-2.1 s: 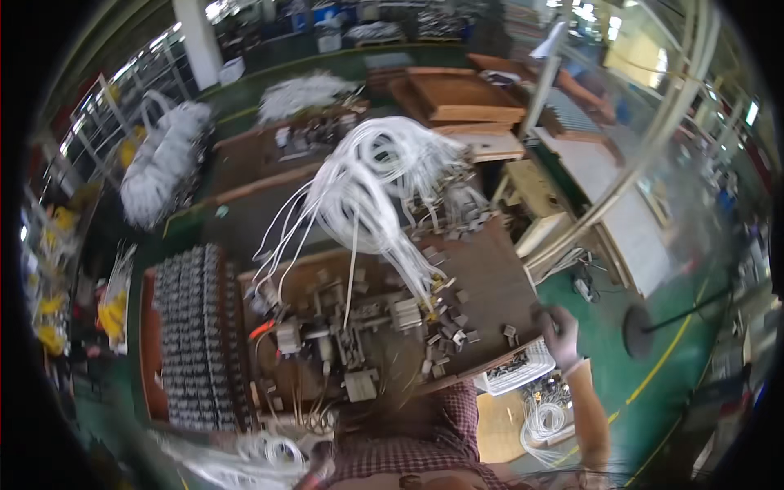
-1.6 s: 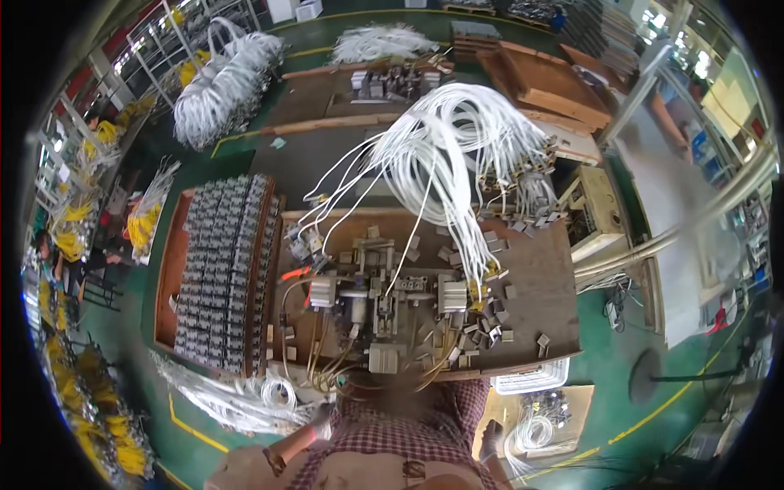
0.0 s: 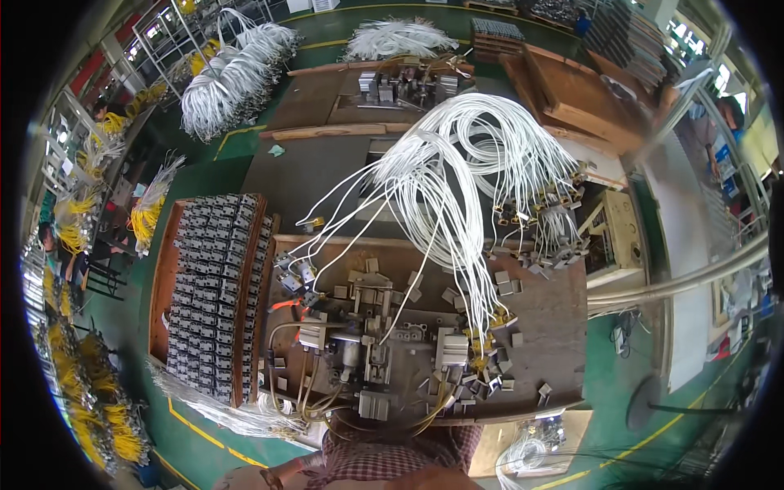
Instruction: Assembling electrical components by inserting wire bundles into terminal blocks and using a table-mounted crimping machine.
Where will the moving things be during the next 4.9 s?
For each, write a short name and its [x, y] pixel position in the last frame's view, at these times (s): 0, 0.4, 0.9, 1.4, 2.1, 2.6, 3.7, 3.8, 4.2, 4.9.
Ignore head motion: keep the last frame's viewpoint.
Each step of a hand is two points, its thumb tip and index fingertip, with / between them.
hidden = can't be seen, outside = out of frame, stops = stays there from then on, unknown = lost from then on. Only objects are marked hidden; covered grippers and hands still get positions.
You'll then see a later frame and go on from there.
left hand: outside outside [253, 476]/[254, 478] [258, 472]/[260, 474] [324, 422]/[326, 416] [323, 396]/[325, 387] [315, 326]/[301, 306] [312, 320]/[304, 302] [312, 327]/[310, 306] [339, 408]/[343, 410]

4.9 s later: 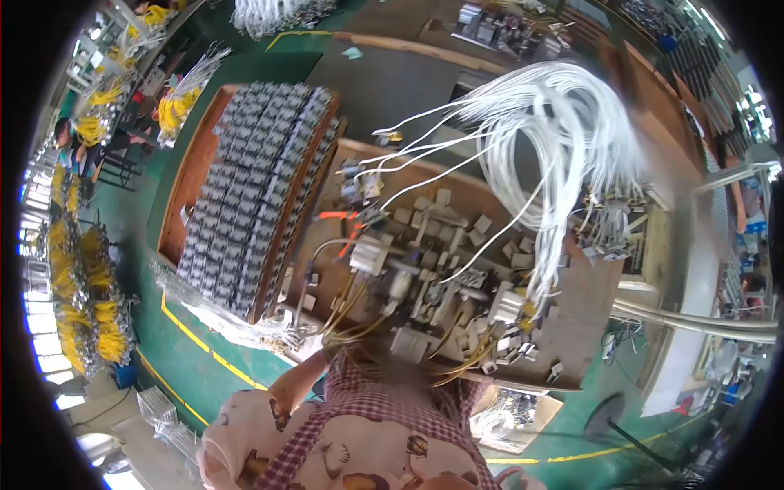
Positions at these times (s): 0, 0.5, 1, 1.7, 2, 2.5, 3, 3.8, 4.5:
white cable with connector: [485, 246] [485, 246] [485, 246] [425, 128] hidden hidden hidden hidden hidden
gray terminal block: [185, 214] [185, 214] [185, 214] [185, 214] [185, 214] [195, 208] [189, 195] [170, 179] [428, 319]
left hand: [344, 332]/[349, 335] [319, 334]/[321, 332] [409, 295]/[421, 265] [378, 144]/[384, 128] [261, 163]/[254, 143] [198, 196]/[196, 204] [194, 191]/[188, 180] [181, 180]/[179, 167] [420, 343]/[441, 285]
right hand: [508, 365]/[491, 363] [510, 402]/[500, 395] [525, 326]/[532, 309] [507, 336]/[514, 326] [521, 348]/[528, 337] [536, 331]/[543, 333] [519, 337]/[525, 331] [503, 345]/[524, 322] [434, 335]/[454, 308]

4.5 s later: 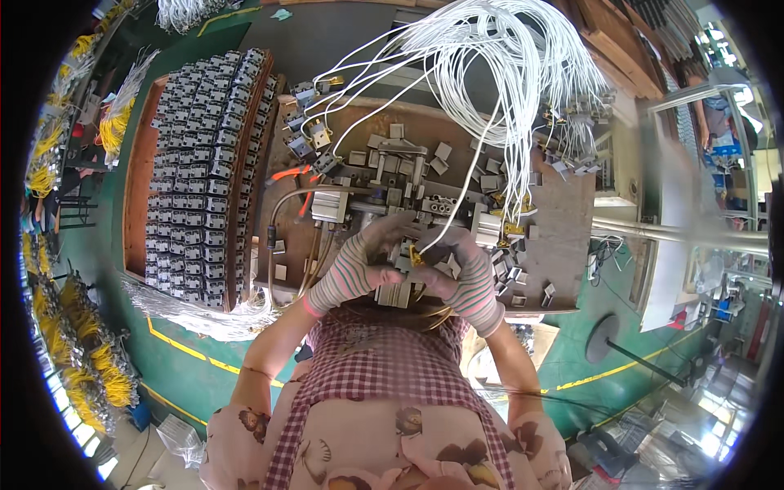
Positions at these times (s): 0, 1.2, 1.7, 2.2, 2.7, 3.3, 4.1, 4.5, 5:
white cable with yellow terminal: [472, 171] [446, 149] [447, 157] [447, 157] [353, 89] hidden hidden hidden hidden
gray terminal block: [403, 257] [402, 232] [402, 236] [348, 194] [260, 126] hidden hidden hidden hidden
gray terminal block: hidden hidden hidden hidden hidden [163, 139] [396, 244] [401, 261] [399, 262]
left hand: [401, 285]/[409, 220] [393, 256]/[399, 232] [382, 251]/[400, 233] [421, 227]/[423, 197] [277, 139]/[277, 103] [157, 120]/[164, 126] [397, 269]/[394, 200] [406, 300]/[402, 216] [401, 293]/[403, 222]
right hand: [414, 274]/[428, 240] [405, 251]/[410, 207] [425, 241]/[434, 207] [511, 217]/[520, 213] [514, 280]/[529, 244] [511, 275]/[513, 259] [420, 270]/[433, 233] [406, 277]/[419, 239] [403, 275]/[415, 236]

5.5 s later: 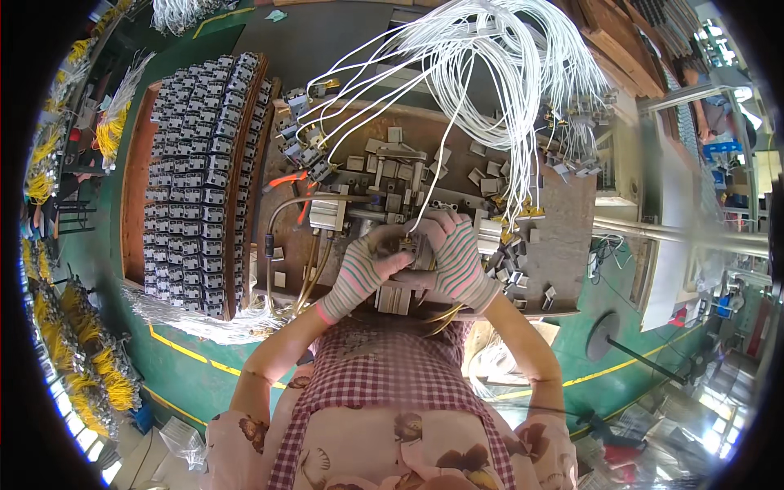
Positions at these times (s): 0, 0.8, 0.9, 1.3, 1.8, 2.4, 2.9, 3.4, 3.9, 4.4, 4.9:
white cable with yellow terminal: hidden hidden hidden hidden hidden hidden [461, 178] [451, 179] [453, 160] stops
gray terminal block: [405, 249] [399, 242] [405, 239] [407, 224] hidden hidden hidden hidden hidden hidden hidden
gray terminal block: hidden hidden hidden hidden [165, 117] [182, 182] [406, 264] [401, 264] [408, 238] stops
left hand: [408, 257]/[400, 226] [375, 257]/[399, 233] [379, 252]/[404, 230] [413, 238]/[409, 190] [155, 112]/[153, 117] [155, 185]/[180, 142] [409, 298]/[409, 222] [400, 280]/[401, 238] [397, 268]/[406, 240] [373, 256]/[399, 237] [377, 252]/[401, 232]
right hand: [402, 275]/[413, 221] [526, 199]/[542, 184] [537, 205]/[543, 195] [494, 278]/[503, 258] [486, 266]/[486, 252] [498, 274]/[508, 248] [410, 278]/[422, 241] [405, 293]/[412, 243] [408, 263]/[417, 213] [419, 253]/[426, 210] [529, 225]/[538, 211]

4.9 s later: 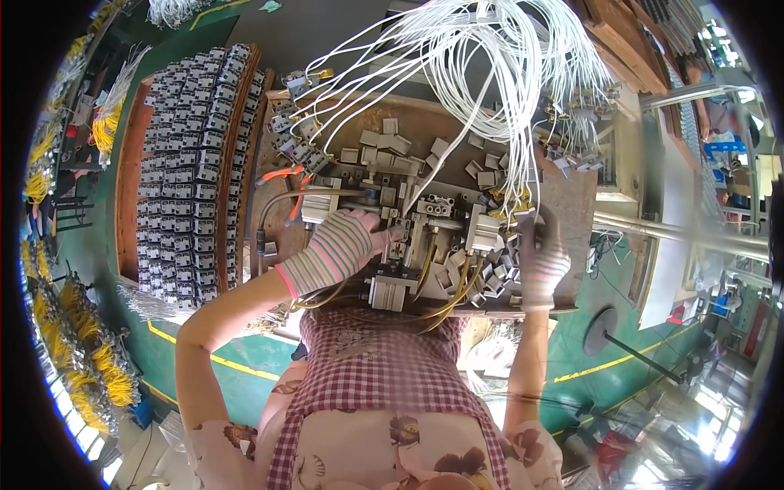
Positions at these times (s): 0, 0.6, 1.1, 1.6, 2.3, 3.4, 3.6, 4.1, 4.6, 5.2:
white cable with yellow terminal: [443, 158] [467, 142] [455, 137] hidden hidden hidden hidden hidden hidden hidden
white cable with yellow terminal: hidden hidden hidden hidden [463, 176] [437, 147] [439, 147] [436, 145] [434, 152] [434, 152]
gray terminal block: [397, 235] [422, 203] hidden hidden hidden hidden hidden hidden hidden hidden
gray terminal block: hidden hidden hidden [161, 114] [369, 246] [393, 237] [396, 234] [395, 234] [395, 238] [345, 170]
left hand: [370, 248]/[394, 228] [428, 207]/[422, 202] [415, 185]/[404, 180] [153, 103]/[152, 104] [370, 288]/[370, 215] [397, 250]/[384, 215] [383, 252]/[389, 227] [372, 255]/[390, 236] [366, 252]/[390, 233] [408, 232]/[413, 194]
right hand: [527, 222]/[536, 206] [501, 283]/[502, 269] [491, 260]/[493, 247] [498, 266]/[509, 254] [413, 274]/[423, 231] [396, 262]/[404, 214] [395, 260]/[404, 214] [394, 253]/[405, 210] [480, 204]/[496, 189] [529, 199]/[537, 192]

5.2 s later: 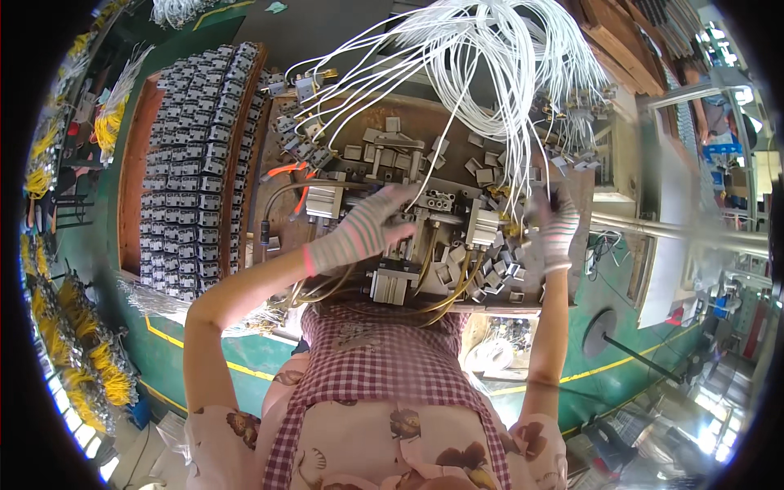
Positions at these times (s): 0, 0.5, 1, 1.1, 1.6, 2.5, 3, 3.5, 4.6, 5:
white cable with yellow terminal: [439, 147] [364, 56] hidden hidden hidden hidden hidden hidden hidden hidden
white cable with yellow terminal: hidden hidden hidden hidden hidden hidden hidden [468, 166] [456, 161] [447, 152]
gray terminal block: [352, 163] [303, 89] hidden hidden hidden hidden hidden hidden hidden hidden
gray terminal block: hidden hidden hidden hidden [134, 106] [391, 249] [395, 254] [391, 236] [405, 249] [405, 237]
left hand: [411, 223]/[416, 187] [330, 97]/[329, 96] [160, 88]/[156, 91] [164, 82]/[164, 92] [142, 87]/[145, 87] [379, 260]/[390, 227] [393, 274]/[393, 234] [394, 265]/[397, 212] [405, 269]/[405, 224] [406, 244]/[400, 218]
right hand: [528, 196]/[536, 190] [536, 199]/[543, 195] [524, 269]/[529, 252] [524, 270]/[532, 253] [504, 278]/[505, 258] [480, 265]/[485, 253] [476, 275]/[485, 255] [418, 266]/[434, 226] [403, 275]/[417, 227] [399, 263]/[411, 214]

